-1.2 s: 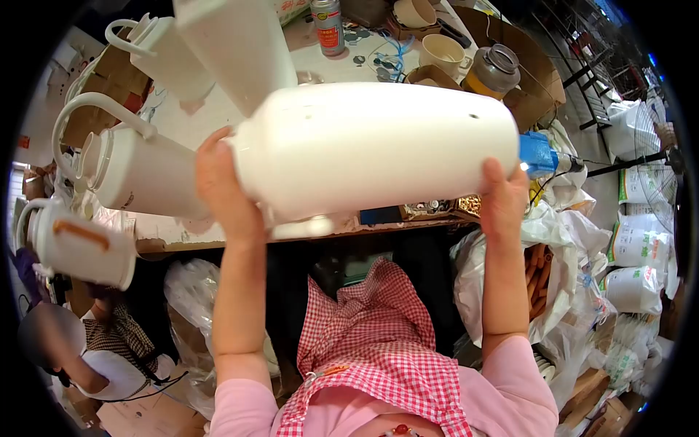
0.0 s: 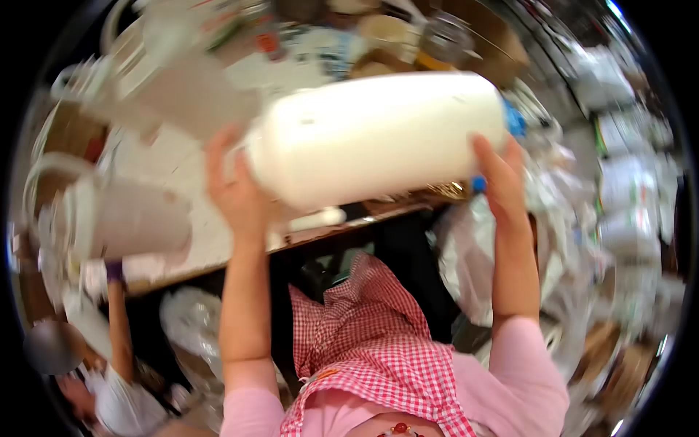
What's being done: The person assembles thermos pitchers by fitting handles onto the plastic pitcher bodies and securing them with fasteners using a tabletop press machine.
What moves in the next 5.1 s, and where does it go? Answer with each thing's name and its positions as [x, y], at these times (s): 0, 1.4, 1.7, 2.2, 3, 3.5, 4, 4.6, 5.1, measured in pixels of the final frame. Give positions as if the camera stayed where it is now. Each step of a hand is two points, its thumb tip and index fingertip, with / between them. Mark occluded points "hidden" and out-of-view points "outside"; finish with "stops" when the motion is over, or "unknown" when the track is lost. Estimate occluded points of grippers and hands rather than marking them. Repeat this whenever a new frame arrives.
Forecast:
white plastic pitcher body: [374, 138] [392, 134] [393, 134] [395, 147] [335, 180] [335, 179] [329, 168] [334, 170] [392, 151]
curved orange handle: hidden [534, 265] [523, 267] [516, 265] [378, 141] [325, 94] [323, 97] [318, 97] [396, 64]
left hand: [245, 147]/[241, 125] [315, 114]/[312, 92] [313, 115]/[310, 92] [331, 130]/[314, 100] [321, 143]/[296, 111] [324, 149]/[297, 112] [320, 145]/[292, 109] [321, 147]/[294, 108] [381, 82]/[353, 65]
right hand: [474, 133]/[467, 121] [549, 249]/[545, 249] [539, 254]/[534, 253] [526, 250]/[514, 219] [308, 87]/[346, 108] [300, 119]/[325, 107] [298, 125]/[331, 109] [299, 96]/[340, 73] [497, 105]/[477, 101]

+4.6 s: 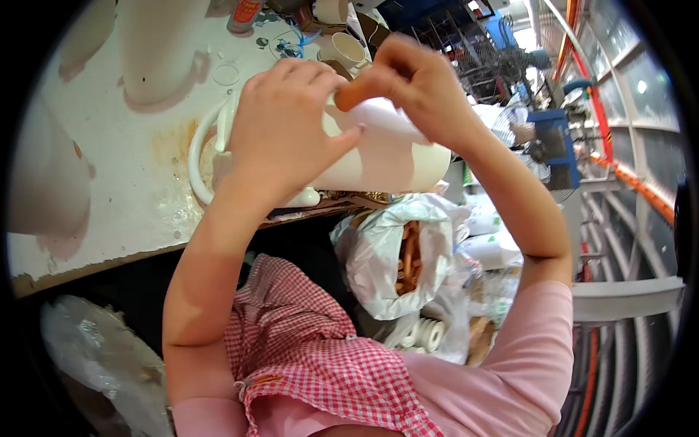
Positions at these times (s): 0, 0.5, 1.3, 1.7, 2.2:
white plastic pitcher body: [355, 151] [379, 151] [150, 233] [170, 236] [170, 234]
curved orange handle: [377, 85] [431, 92] [60, 153] [98, 190] [98, 194]
small brass fastener: hidden hidden hidden [359, 110] [333, 107]
left hand: [346, 126]/[341, 83] [423, 100]/[403, 76] unknown
right hand: [378, 77]/[396, 78] [449, 138]/[429, 131] [373, 190]/[374, 188] [366, 120]/[367, 112] [340, 108]/[339, 96]

